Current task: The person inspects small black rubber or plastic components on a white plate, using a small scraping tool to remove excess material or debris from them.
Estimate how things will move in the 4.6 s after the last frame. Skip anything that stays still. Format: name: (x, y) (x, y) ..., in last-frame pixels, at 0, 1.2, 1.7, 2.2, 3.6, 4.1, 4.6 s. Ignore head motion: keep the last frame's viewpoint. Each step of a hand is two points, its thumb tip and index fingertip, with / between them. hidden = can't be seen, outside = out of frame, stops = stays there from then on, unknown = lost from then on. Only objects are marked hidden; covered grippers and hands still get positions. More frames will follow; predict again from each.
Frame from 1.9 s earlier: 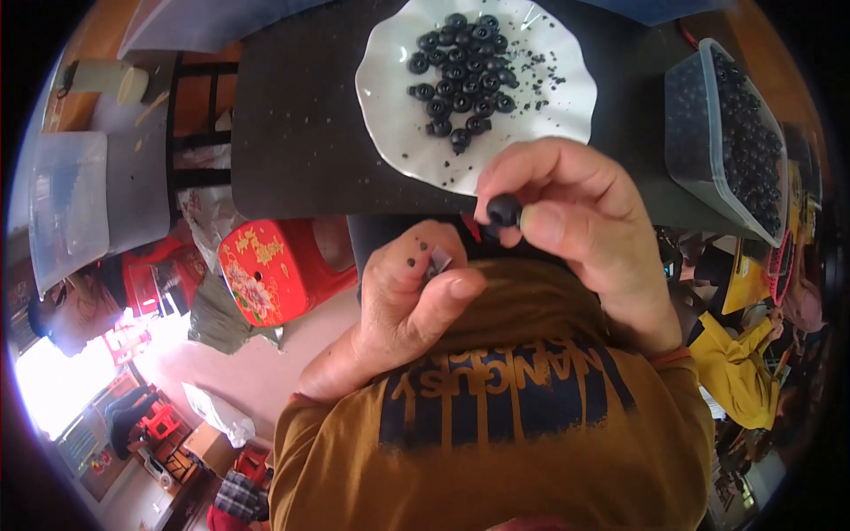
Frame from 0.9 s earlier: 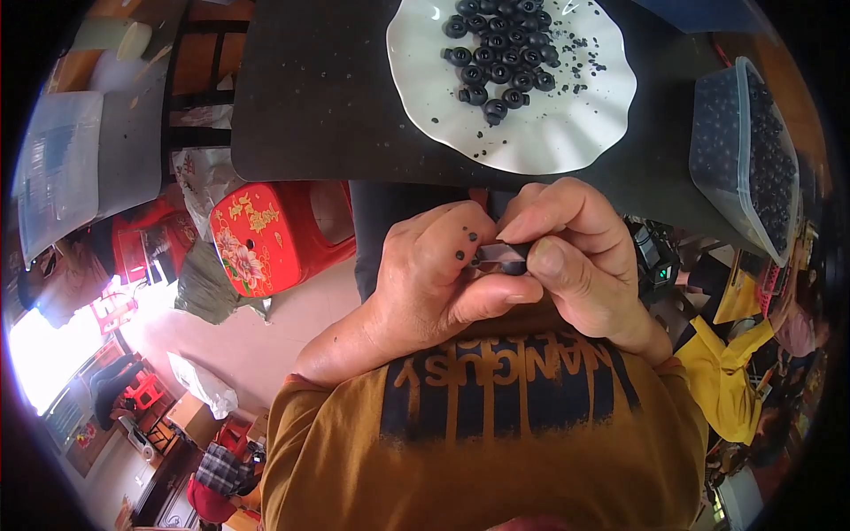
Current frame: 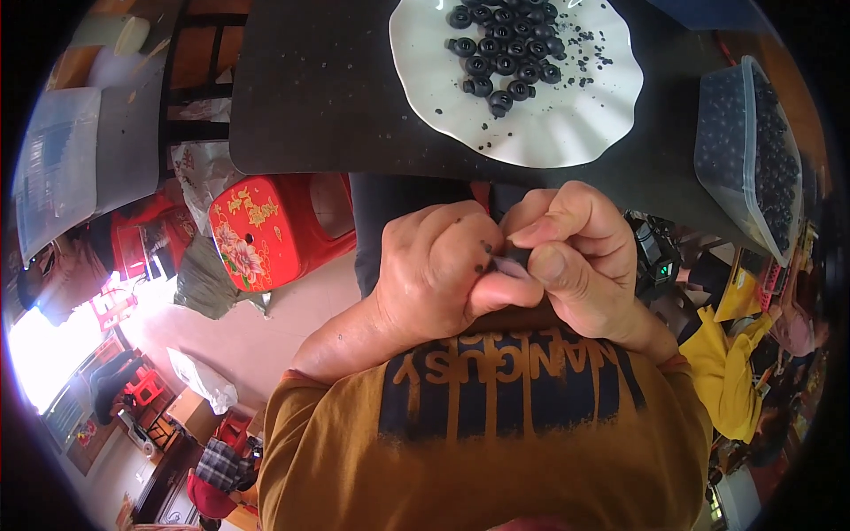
small metal scraping blade: (509, 267) (425, 236) (468, 221) (485, 214) (490, 221) (482, 229) (488, 237)
small round black component: (555, 48) (555, 48) (559, 42) (590, 130) (503, 227) (495, 235) (499, 237)
left hand: (552, 301)/(485, 244) (431, 252)/(444, 257) (483, 235)/(470, 243) (501, 243)/(487, 241) (537, 280)/(474, 215) (533, 287)/(470, 218) (547, 286)/(476, 218)

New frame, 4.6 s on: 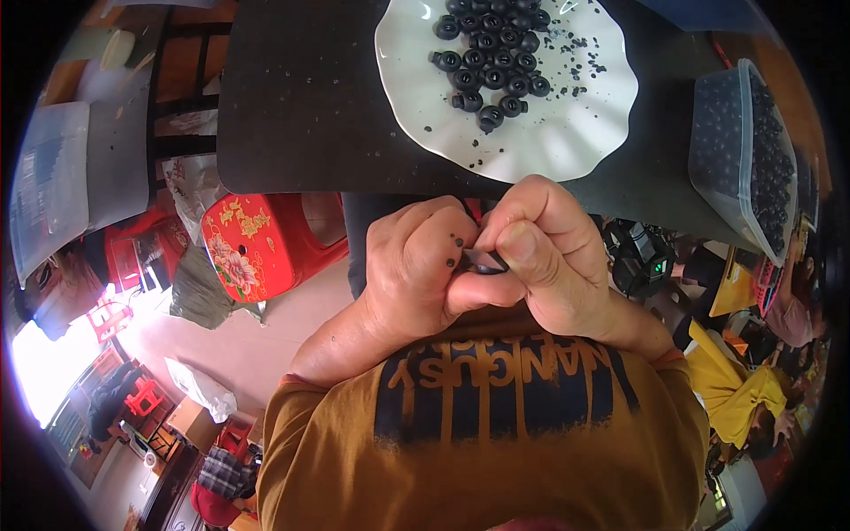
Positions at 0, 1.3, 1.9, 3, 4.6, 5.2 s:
small metal scraping blade: (479, 260) (456, 259) (479, 248) (404, 320) (534, 208) (544, 209)
small round black component: (539, 86) (539, 86) (540, 85) (589, 219) (556, 214) (550, 193)
left hand: (539, 307)/(467, 241) (483, 285)/(463, 271) (499, 271)/(477, 261) (438, 329)/(423, 312) (599, 265)/(507, 202) (600, 245)/(519, 194)

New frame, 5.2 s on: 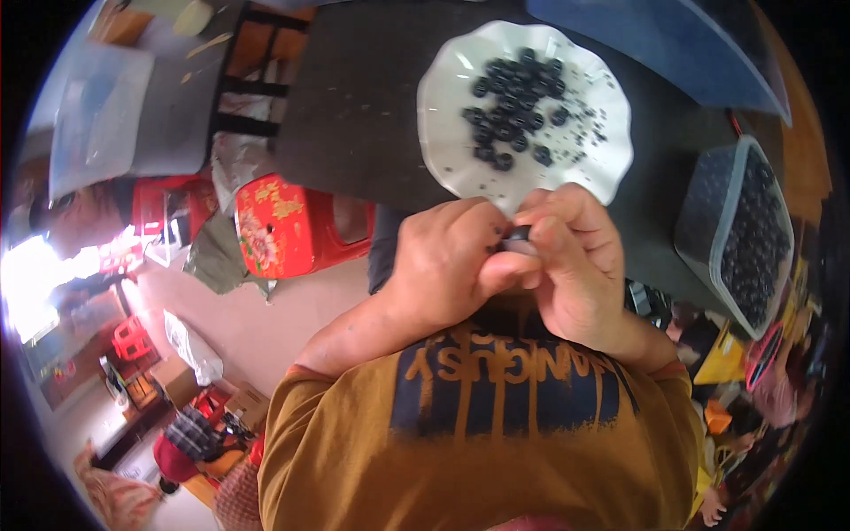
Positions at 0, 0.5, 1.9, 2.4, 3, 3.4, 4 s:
small metal scraping blade: (517, 246) (502, 225) (493, 246) (460, 233) (531, 248) (538, 260) (533, 273)
small round black component: (559, 117) (559, 117) (560, 122) (577, 176) (552, 251) (547, 268) (537, 262)
left hand: (552, 278)/(503, 232) (504, 252)/(488, 244) (512, 261)/(489, 255) (482, 254)/(464, 255) (559, 296)/(518, 247) (565, 317)/(520, 250) (563, 304)/(510, 250)

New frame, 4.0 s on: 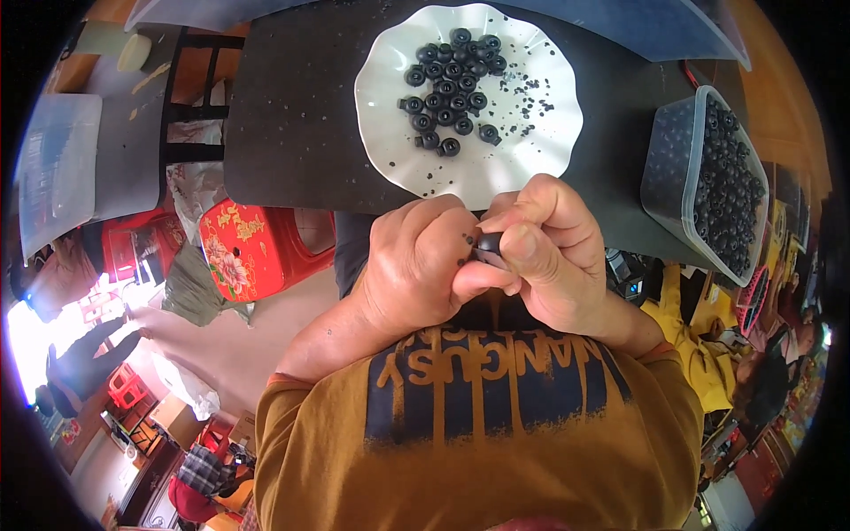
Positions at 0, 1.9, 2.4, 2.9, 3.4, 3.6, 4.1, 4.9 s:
small metal scraping blade: (489, 258) (346, 188) (361, 170) (376, 191) (443, 211) (453, 225) (457, 233) (452, 259)
small round black component: (489, 133) (489, 133) (492, 134) (484, 163) (477, 224) (472, 232) (467, 237) (453, 246)
left hand: (527, 286)/(462, 238) (346, 197)/(371, 240) (351, 186)/(386, 213) (367, 212)/(398, 229) (475, 249)/(450, 226) (484, 276)/(443, 233) (491, 285)/(438, 229) (493, 276)/(429, 228)

